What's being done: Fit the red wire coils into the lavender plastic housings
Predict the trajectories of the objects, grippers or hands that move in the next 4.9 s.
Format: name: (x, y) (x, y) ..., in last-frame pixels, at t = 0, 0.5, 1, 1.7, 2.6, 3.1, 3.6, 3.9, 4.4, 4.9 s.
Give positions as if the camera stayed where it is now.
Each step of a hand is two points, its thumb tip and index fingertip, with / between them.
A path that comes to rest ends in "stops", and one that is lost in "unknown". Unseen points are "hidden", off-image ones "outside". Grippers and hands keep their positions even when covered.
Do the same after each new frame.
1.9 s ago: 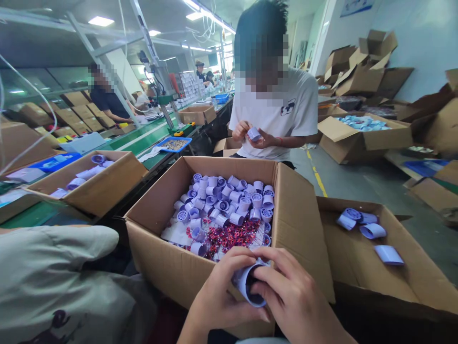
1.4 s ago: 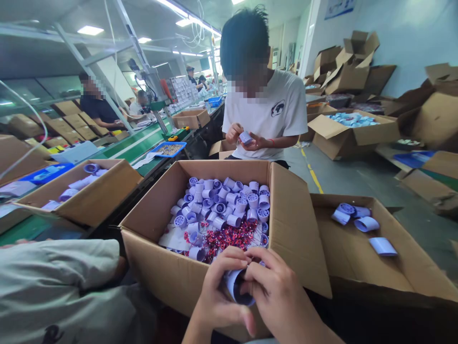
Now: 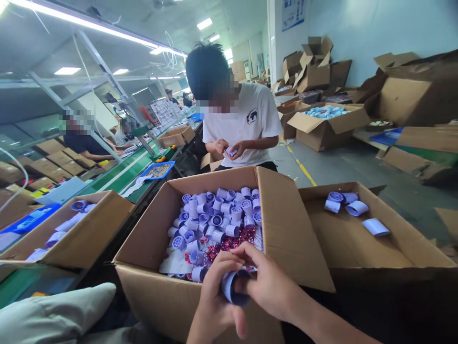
lavender plastic housing: (235, 287) (324, 234) hidden hidden hidden hidden hidden hidden hidden hidden
lavender plastic housing: hidden hidden hidden (189, 239) (218, 255) (219, 271) (226, 272) (218, 274) (213, 266) (214, 264)
red wire coil: hidden hidden hidden hidden (204, 230) (210, 255) (218, 249) (231, 248) (236, 262) (242, 279)
left hand: outside/(243, 272) (207, 244)/(203, 244) (204, 235)/(202, 235) (191, 230)/(190, 235) (222, 237)/(228, 236) (211, 255)/(222, 248) (212, 265)/(227, 246) (233, 282)/(209, 252) (224, 270)/(209, 253) (224, 267)/(209, 251)
right hand: (235, 286)/(225, 261) (266, 222)/(265, 216) (229, 262)/(225, 261) (206, 271)/(203, 274) (198, 223)/(208, 226) (205, 258)/(196, 240) (217, 257)/(215, 256) (230, 245)/(229, 234) unknown

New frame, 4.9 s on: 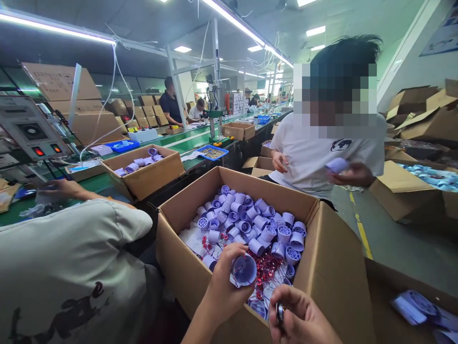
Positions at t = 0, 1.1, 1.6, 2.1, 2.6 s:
lavender plastic housing: (243, 270) (257, 300) (266, 306) (268, 311) (259, 315)
red wire coil: (280, 315) (261, 303) (266, 299) (269, 304) hidden
left hand: (249, 279)/(246, 255) (255, 328)/(261, 283) (273, 330)/(269, 294) (268, 340)/(267, 296) (261, 333)/(264, 304)
right hand: (285, 318)/(271, 304) (271, 304)/(257, 300) (265, 300)/(265, 298) (271, 300)/(274, 321) (258, 303)/(248, 273)

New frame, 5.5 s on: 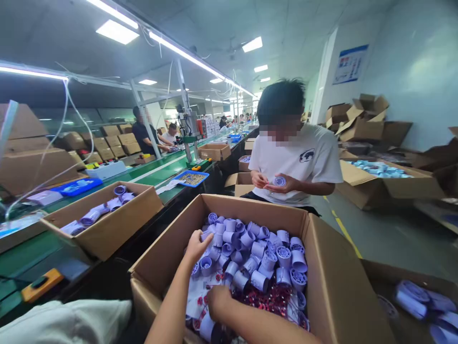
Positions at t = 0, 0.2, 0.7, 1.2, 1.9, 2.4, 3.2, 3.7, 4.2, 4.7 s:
lavender plastic housing: (207, 238) (205, 243) (239, 290) (238, 311) (229, 315) (228, 318) (236, 302) (243, 309) (239, 309) (248, 307)
red wire coil: hidden (213, 282) (247, 275) (238, 273) (247, 281) (256, 284) (294, 317) (265, 323) (256, 312) (246, 300)
left hand: (212, 235)/(205, 240) (212, 235)/(207, 237) (246, 277)/(251, 279) (235, 276)/(237, 262) (224, 276)/(231, 271) (218, 279)/(228, 276) (248, 298)/(233, 272) (249, 300)/(241, 282) (247, 300)/(238, 281) (247, 301)/(246, 283)
right hand: (205, 309)/(209, 307) (221, 282)/(222, 290) (241, 273)/(242, 286) (235, 274)/(227, 278) (242, 288)/(242, 280) (260, 282)/(250, 279) (299, 313)/(284, 307) (265, 322)/(256, 317) (256, 310)/(248, 304) (245, 298)/(244, 295)

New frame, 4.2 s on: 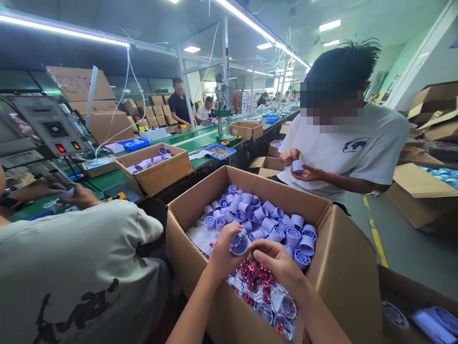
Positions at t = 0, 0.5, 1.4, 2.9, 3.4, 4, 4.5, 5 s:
lavender plastic housing: (240, 245) (247, 246) (250, 248) (383, 293) outside hidden hidden hidden
lavender plastic housing: (216, 261) (216, 261) (216, 261) (216, 261) (225, 239) (234, 218) (227, 203) (246, 243)
red wire coil: (253, 255) (246, 247) hidden hidden hidden hidden hidden hidden
red wire coil: hidden hidden hidden hidden hidden hidden (236, 233) (252, 218)
left hand: (248, 249)/(243, 232) (248, 250)/(249, 236) (245, 255)/(250, 242) (238, 246)/(244, 243) unknown
right hand: (253, 253)/(248, 249) (246, 245)/(245, 244) (241, 251)/(239, 236) (370, 288)/(380, 281) (288, 234)/(283, 227) (240, 266)/(233, 261) (236, 231)/(238, 232) (250, 208)/(250, 215)

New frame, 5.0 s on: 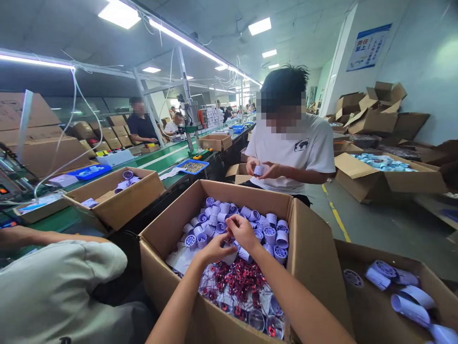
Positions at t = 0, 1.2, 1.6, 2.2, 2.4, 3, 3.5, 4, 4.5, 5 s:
lavender plastic housing: (228, 254) (219, 249) (219, 250) (216, 245) (218, 244) (208, 235) (208, 230) (209, 231) (210, 231) (215, 233)
red wire coil: (229, 227) (227, 230) (222, 237) (228, 232) (230, 231) (233, 224) (227, 231) (223, 230) stops
left hand: (235, 249)/(236, 239) (229, 239)/(227, 243) (223, 242)/(226, 241) (223, 239)/(216, 239) (225, 243)/(217, 236) (217, 236)/(205, 223) (211, 238)/(210, 223) (221, 232)/(210, 225) (220, 232)/(208, 223) (221, 236)/(214, 224)
right hand: (225, 218)/(227, 225) (228, 224)/(224, 226) (221, 240)/(217, 242) (222, 221)/(227, 230) (223, 219)/(227, 229) (232, 213)/(230, 221) (226, 228)/(224, 226) (222, 229)/(222, 227) (220, 230)/(220, 229) (218, 233)/(218, 227)

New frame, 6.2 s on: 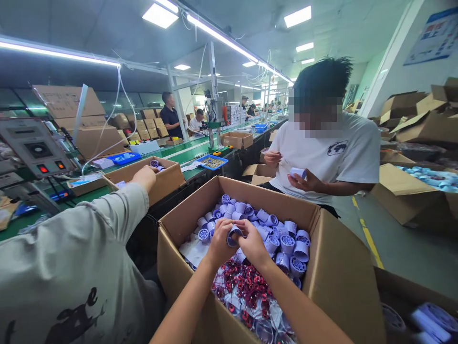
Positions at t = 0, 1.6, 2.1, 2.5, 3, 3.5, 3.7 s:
lavender plastic housing: hidden hidden (234, 219) (219, 220) (219, 227) (226, 233) (225, 232)
red wire coil: hidden hidden hidden hidden (245, 209) (242, 217) (235, 221)

